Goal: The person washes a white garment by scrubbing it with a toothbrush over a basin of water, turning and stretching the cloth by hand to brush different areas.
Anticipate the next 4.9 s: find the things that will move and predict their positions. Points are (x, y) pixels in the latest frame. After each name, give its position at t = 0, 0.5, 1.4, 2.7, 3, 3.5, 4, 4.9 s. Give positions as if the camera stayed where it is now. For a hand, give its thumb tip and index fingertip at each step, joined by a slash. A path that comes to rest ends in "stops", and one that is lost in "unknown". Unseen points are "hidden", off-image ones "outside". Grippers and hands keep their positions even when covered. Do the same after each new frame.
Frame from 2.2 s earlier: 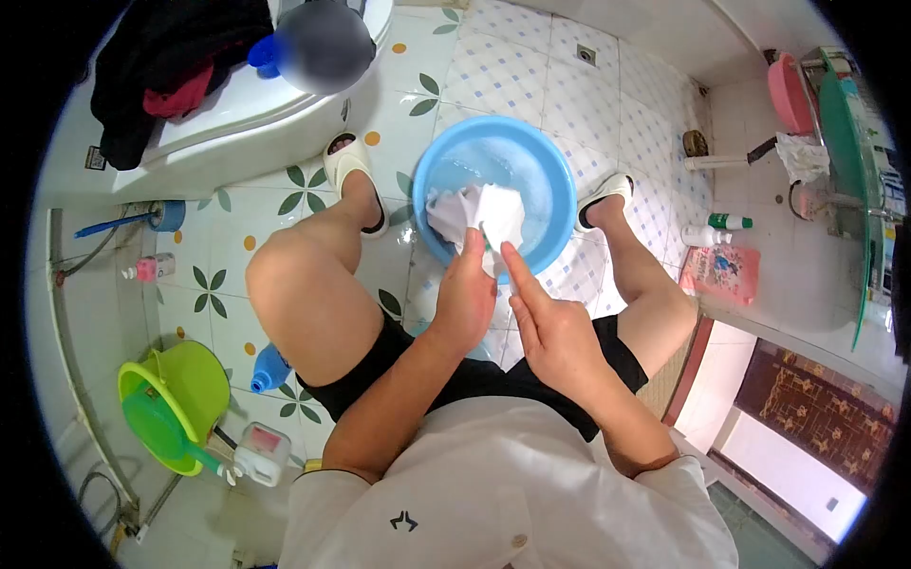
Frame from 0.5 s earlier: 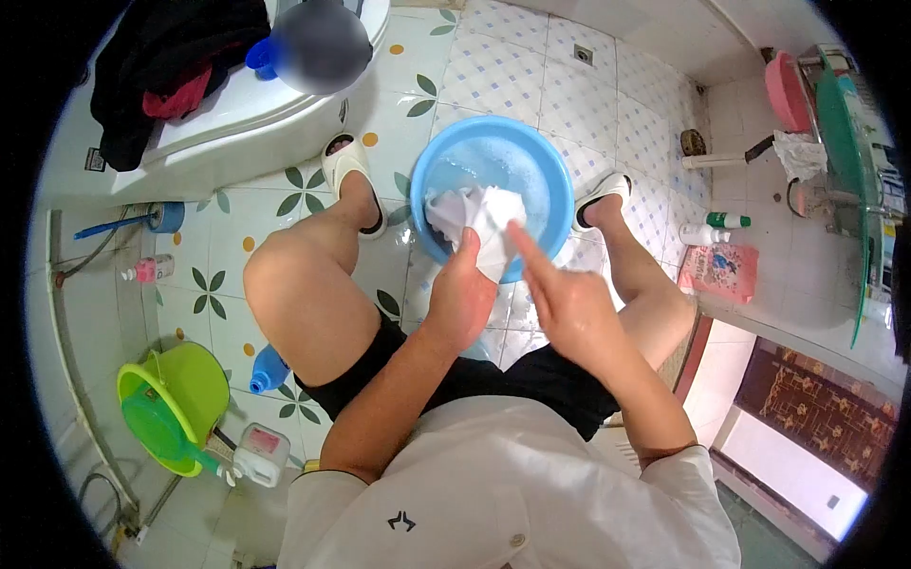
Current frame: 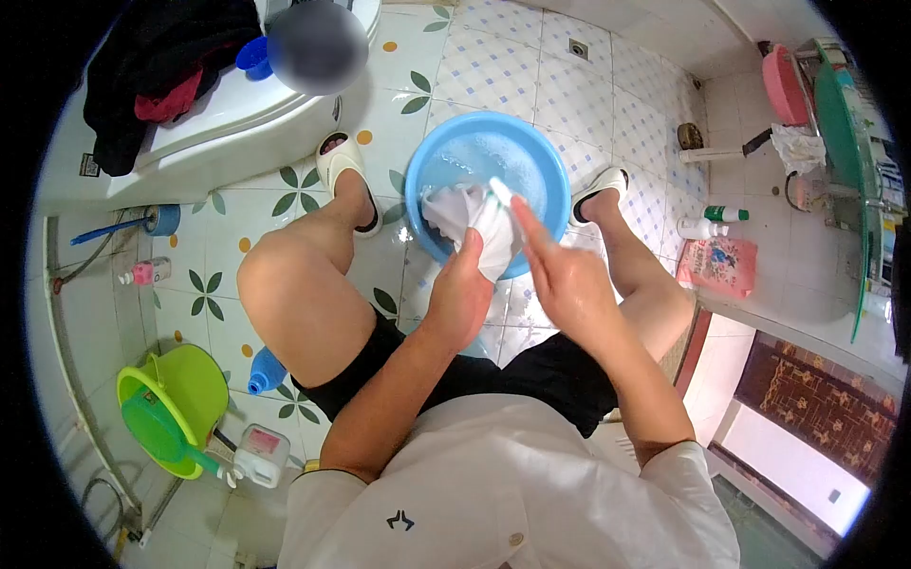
white garment: (470, 218) (471, 212) (482, 223) stops
white and green toothbrush: (508, 201) (487, 231) (548, 210) (519, 234) (521, 234) (525, 231) (532, 222) (516, 233)
left hand: (471, 225)/(499, 205) (466, 225)/(492, 208) (468, 223)/(498, 207) (468, 230)/(492, 224) stops
right hand: (528, 260)/(519, 205) (513, 278)/(501, 224) (571, 230)/(567, 213) (575, 233)/(556, 219) (578, 231)/(559, 215) (577, 228)/(559, 212) (582, 226)/(562, 208) (569, 240)/(552, 225)

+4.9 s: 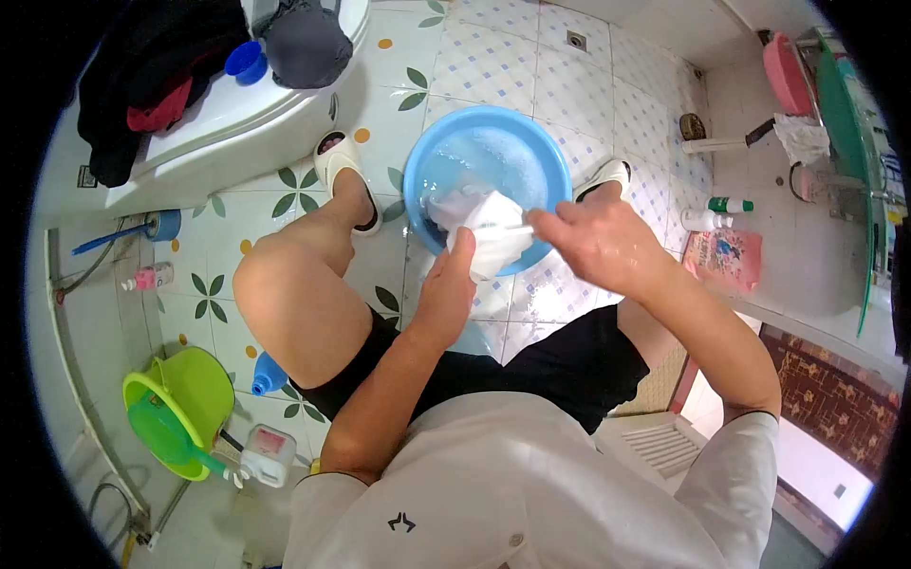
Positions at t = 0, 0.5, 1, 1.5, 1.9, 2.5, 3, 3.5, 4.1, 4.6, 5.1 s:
white garment: (484, 223) (479, 221) (486, 225) (488, 225) (490, 226) (489, 244) (512, 247) (497, 235) (464, 235) (491, 241) (467, 222)
white and green toothbrush: (512, 230) (510, 231) (529, 214) (566, 191) (539, 205) (517, 215) (567, 194) (562, 201) (527, 209) (553, 193) (484, 243)
left hand: (465, 229)/(488, 226) (461, 230)/(482, 228) (462, 226)/(489, 221) (464, 221)/(495, 211) (467, 224)/(500, 218) (462, 219)/(484, 218) (513, 233)/(517, 224) (508, 232)/(515, 223) (507, 247)/(511, 239) (485, 230)/(500, 223) (466, 233)/(487, 225)
right hand: (567, 236)/(549, 221) (565, 233)/(548, 216) (575, 228)/(565, 212) (581, 212)/(576, 202) (561, 225)/(560, 210) (511, 231)/(497, 236) (542, 219)/(535, 232) (530, 221)/(529, 227) (511, 225)/(515, 222) (521, 210)/(521, 214) (481, 246)/(486, 242)

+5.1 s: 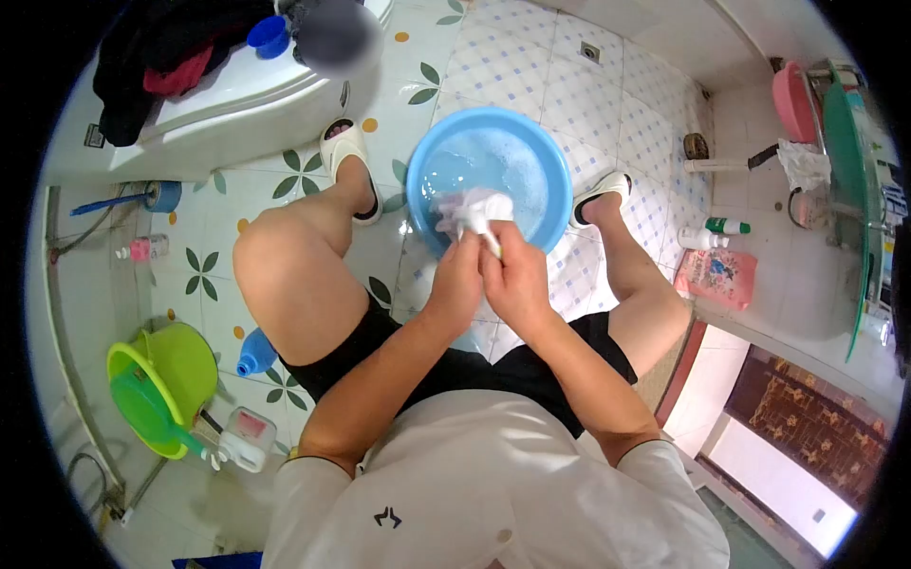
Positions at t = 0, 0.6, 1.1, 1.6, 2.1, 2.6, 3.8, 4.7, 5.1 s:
white garment: (471, 215) (480, 224) (479, 220) (465, 209) (485, 227) (492, 221) stops
white and green toothbrush: (487, 236) (534, 179) (548, 198) (490, 232) (542, 183) (561, 191) (565, 192) (570, 195) (553, 217)
left hand: (469, 226)/(489, 221) (473, 227)/(497, 226) (464, 214)/(496, 206) (468, 226)/(489, 220) (476, 233)/(497, 230) (465, 215)/(491, 205) (479, 227)/(490, 211) (482, 244)/(487, 213) (502, 262)/(508, 223)
right hand: (483, 238)/(489, 235) (511, 191)/(509, 195) (513, 208)/(511, 212) (480, 238)/(480, 222) (524, 189)/(520, 189) (533, 201)/(523, 206) (533, 212)/(528, 208) (536, 217)/(533, 215) (530, 236)/(528, 229)

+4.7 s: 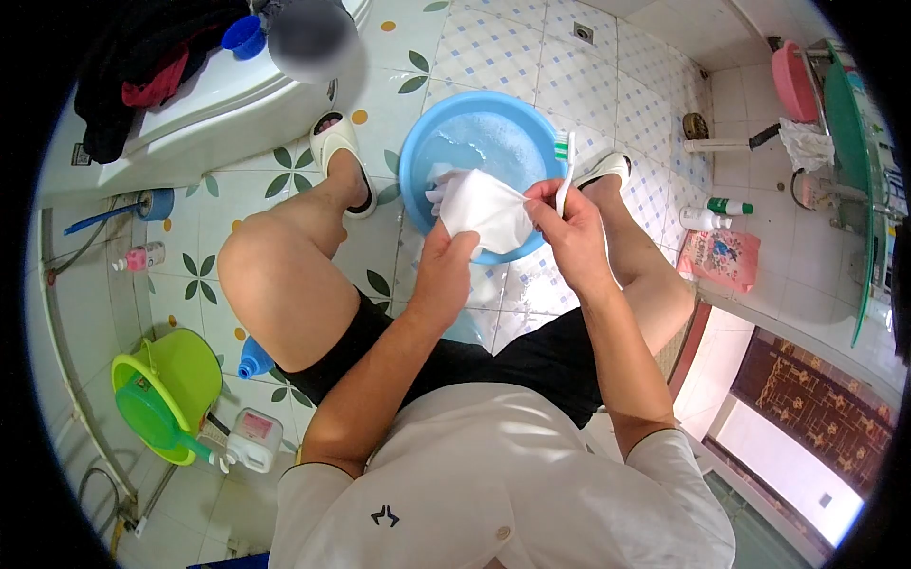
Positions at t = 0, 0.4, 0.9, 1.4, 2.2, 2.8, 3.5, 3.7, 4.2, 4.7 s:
white garment: (481, 209) (481, 208) (498, 226) (514, 227) (498, 212) (562, 186) (545, 175) (554, 178) (554, 177) (531, 179)
white and green toothbrush: (567, 181) (550, 204) (588, 212) (584, 201) (570, 188) (704, 189) (710, 188) (711, 188) (722, 194) (699, 214)
left hand: (476, 235)/(480, 202) (498, 253)/(502, 212) (514, 240)/(520, 222) (530, 263)/(520, 228) (482, 193)/(495, 193) (535, 108)/(523, 122) (501, 73)/(505, 76) (496, 83)/(498, 74) (484, 86)/(486, 66) (459, 76)/(470, 48)
right hand: (532, 204)/(528, 202) (525, 225)/(523, 217) (554, 223)/(551, 228) (549, 216)/(545, 222) (545, 201)/(542, 208) (668, 188)/(664, 199) (684, 186)/(678, 193) (689, 188)/(683, 193) (700, 190)/(694, 197) (669, 222)/(666, 228)

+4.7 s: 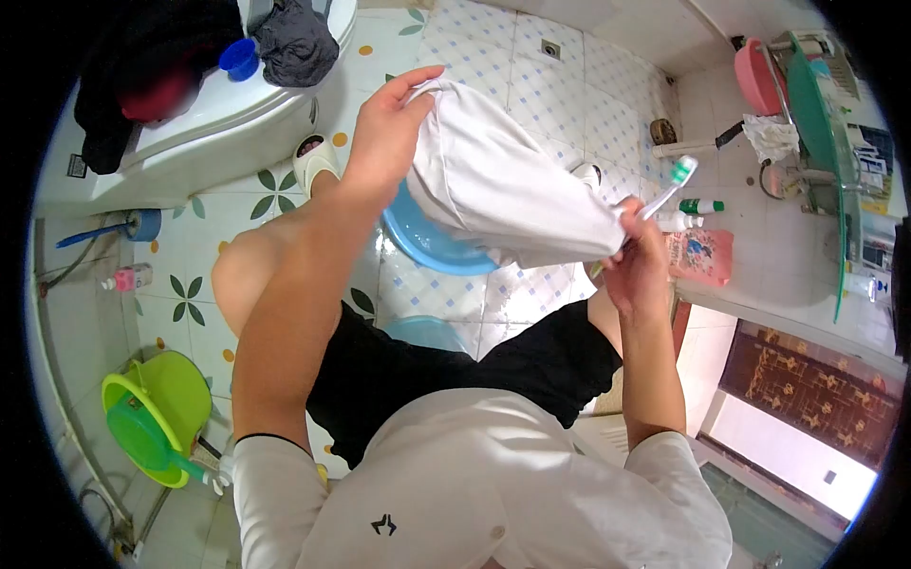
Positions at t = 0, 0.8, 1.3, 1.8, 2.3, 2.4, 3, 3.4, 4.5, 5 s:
white garment: (501, 185) (455, 188) (465, 194) (488, 185) (535, 186) (540, 188) (516, 197) (487, 193) (510, 158) (510, 152)
white and green toothbrush: (656, 203) (500, 160) (521, 159) (589, 180) (682, 177) (689, 175) (565, 109) (552, 178) (665, 170) (691, 175)
left hand: (434, 97)/(444, 71) (445, 143)/(476, 138) (452, 153)/(480, 149) (434, 138)/(456, 137) (430, 115)/(453, 107) (441, 122)/(460, 120) (523, 225)/(526, 207) (500, 175)/(515, 166) (477, 118)/(481, 113) (431, 98)/(433, 119)
right hand: (629, 213)/(627, 220) (488, 173)/(474, 171) (496, 181)/(489, 179) (561, 187)/(556, 192) (656, 179)/(644, 181) (662, 178)/(651, 181) (547, 138)/(543, 152) (532, 188)/(516, 197) (633, 162)/(627, 159) (657, 161)/(647, 155)

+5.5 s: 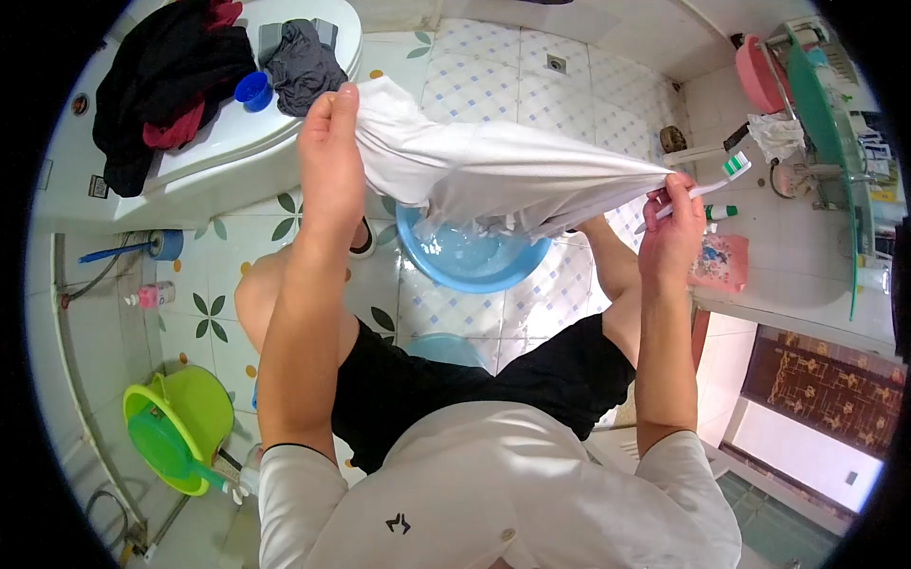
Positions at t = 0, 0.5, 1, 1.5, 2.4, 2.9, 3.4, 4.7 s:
white garment: (498, 171) (510, 195) (551, 209) (560, 203) (478, 166) (506, 208) (525, 187) (442, 183)
white and green toothbrush: (705, 189) (702, 176) (701, 177) (698, 168) (600, 147) (547, 168) (622, 159) (502, 191)
left hand: (348, 91)/(364, 100) (411, 115)/(416, 128) (482, 262)/(495, 240) (511, 230)/(520, 215) (431, 132)/(450, 125) (501, 226)/(502, 213) (510, 209)/(502, 189) (433, 137)/(461, 130)
right hand: (675, 177)/(670, 176) (672, 167)/(664, 165) (670, 172)/(657, 170) (670, 173)/(657, 180) (574, 158)/(570, 166) (530, 187)/(515, 173) (590, 164)/(581, 164) (492, 207)/(484, 200)

